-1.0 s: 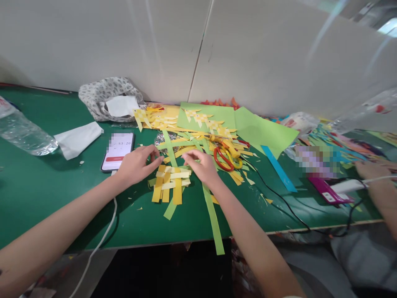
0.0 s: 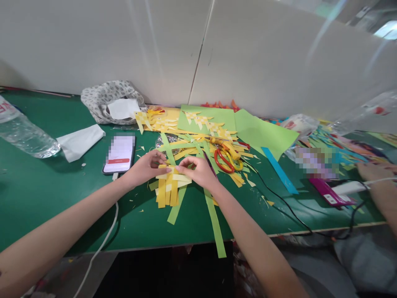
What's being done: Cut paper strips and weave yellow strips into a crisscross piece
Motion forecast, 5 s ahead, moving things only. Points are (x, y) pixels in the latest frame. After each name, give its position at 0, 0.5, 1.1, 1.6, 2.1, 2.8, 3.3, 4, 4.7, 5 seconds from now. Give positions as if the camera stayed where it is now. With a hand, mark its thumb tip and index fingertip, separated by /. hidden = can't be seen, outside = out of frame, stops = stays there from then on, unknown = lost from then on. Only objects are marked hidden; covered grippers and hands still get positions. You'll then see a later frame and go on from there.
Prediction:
woven yellow paper strip piece: (170, 182) (173, 183) (176, 170) (175, 176) (177, 178) (163, 154) (161, 154) (165, 158) (169, 166) (170, 169)
left hand: (172, 170)/(166, 162) (173, 171)/(172, 172) (172, 162)/(167, 161) (175, 175)/(175, 170) (177, 178)/(179, 171) (166, 156)/(164, 150) (163, 154)/(166, 150) (171, 161)/(166, 152) (174, 169)/(169, 157) (176, 171)/(174, 159)
right hand: (176, 167)/(179, 169) (174, 168)/(177, 160) (179, 164)/(186, 150) (178, 167)/(183, 151) (180, 171)/(180, 157) (193, 149)/(194, 153) (174, 164)/(175, 158) (177, 162)/(185, 153) (177, 164)/(187, 148) (177, 163)/(185, 148)

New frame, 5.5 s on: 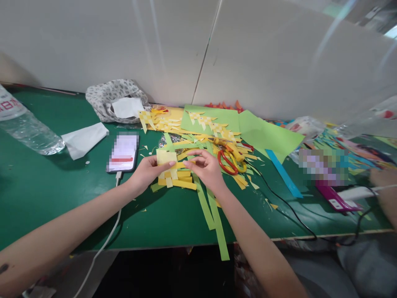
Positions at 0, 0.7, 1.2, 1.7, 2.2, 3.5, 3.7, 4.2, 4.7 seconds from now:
woven yellow paper strip piece: (173, 171) (175, 172) (182, 175) (183, 175) (185, 173) (172, 162) stops
left hand: (176, 163)/(176, 161) (176, 164)/(177, 160) (178, 177)/(176, 172) (179, 170)/(176, 170) (180, 174)/(177, 167) (174, 161)/(173, 157) stops
right hand: (183, 163)/(187, 156) (179, 170)/(182, 158) (182, 164)/(188, 151) (180, 168)/(186, 151) (182, 166)/(188, 152) (186, 162)/(191, 150) (184, 162)/(190, 149) (187, 160)/(193, 149) (185, 163)/(192, 147)

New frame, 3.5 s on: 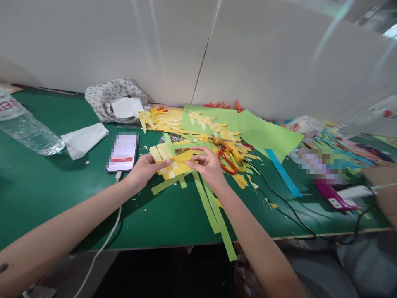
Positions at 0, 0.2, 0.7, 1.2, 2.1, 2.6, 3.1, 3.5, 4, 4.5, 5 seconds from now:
woven yellow paper strip piece: (172, 162) (171, 163) (174, 164) (174, 164) (174, 156) (174, 154) (173, 156) (174, 159) (175, 160) (179, 156) (174, 169)
left hand: (173, 161)/(173, 157) (174, 162)/(174, 157) (175, 164)/(174, 159) (174, 162)/(174, 159) (179, 171)/(177, 155) (178, 174)/(172, 157) (174, 161)/(171, 151) (169, 155)/(165, 153) (169, 155)/(163, 151) (174, 162)/(170, 149) (175, 163)/(169, 151)
right hand: (185, 161)/(191, 150) (184, 162)/(190, 149) (187, 160)/(192, 148) (184, 163)/(191, 147) (182, 163)/(192, 147) (180, 164)/(191, 146) (179, 166)/(190, 145) (179, 168)/(188, 146) (180, 165)/(190, 143) (185, 159)/(198, 138) (179, 165)/(192, 140)

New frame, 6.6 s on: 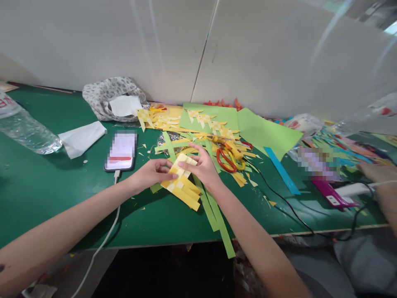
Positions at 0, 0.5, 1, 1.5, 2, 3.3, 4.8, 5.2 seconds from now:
woven yellow paper strip piece: (182, 180) (180, 183) (181, 182) (182, 181) (184, 181) (183, 179) (176, 171) (175, 173)
left hand: (179, 177)/(174, 172) (175, 167)/(175, 171) (174, 166)/(176, 169) (175, 169)/(176, 170) (180, 171)/(179, 174) (180, 179)/(176, 177) (177, 171)/(176, 169) (176, 167)/(175, 168)

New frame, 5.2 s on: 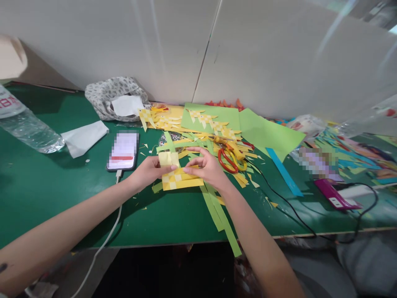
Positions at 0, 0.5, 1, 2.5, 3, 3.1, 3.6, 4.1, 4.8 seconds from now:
woven yellow paper strip piece: (176, 173) (175, 172) (173, 165) (172, 157) (174, 166) (174, 166) (174, 165) (174, 164) (174, 161)
left hand: (177, 167)/(176, 168) (178, 173)/(177, 166) (176, 165)/(175, 160) (174, 159)/(171, 152) (177, 162)/(177, 158) (175, 160)/(175, 157) (178, 164)/(176, 159) (176, 163)/(175, 158) (177, 163)/(175, 155)
right hand: (183, 170)/(186, 150) (182, 170)/(186, 149) (187, 162)/(193, 145) (180, 165)/(187, 144) (180, 163)/(190, 142) (180, 164)/(190, 143) (181, 163)/(190, 143) (185, 159)/(195, 141) (186, 158)/(194, 142)

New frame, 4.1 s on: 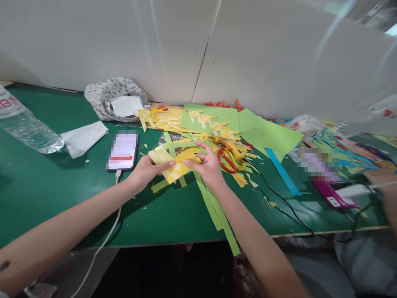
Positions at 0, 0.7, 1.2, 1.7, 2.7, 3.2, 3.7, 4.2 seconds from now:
woven yellow paper strip piece: (174, 164) (174, 161) (174, 162) (173, 160) (174, 162) (169, 158) (161, 153) (161, 154)
left hand: (175, 163)/(174, 158) (176, 163)/(175, 155) (177, 165)/(175, 157) (175, 162)/(174, 157) (176, 165)/(175, 158) (174, 160)/(171, 155) (167, 155)/(166, 153) (167, 157)/(167, 153)
right hand: (184, 159)/(194, 141) (185, 158)/(193, 143) (189, 155)/(197, 143) (180, 162)/(188, 147) (184, 159)/(189, 147) (188, 155)/(192, 146) (172, 172)/(161, 164) (175, 172)/(167, 174)

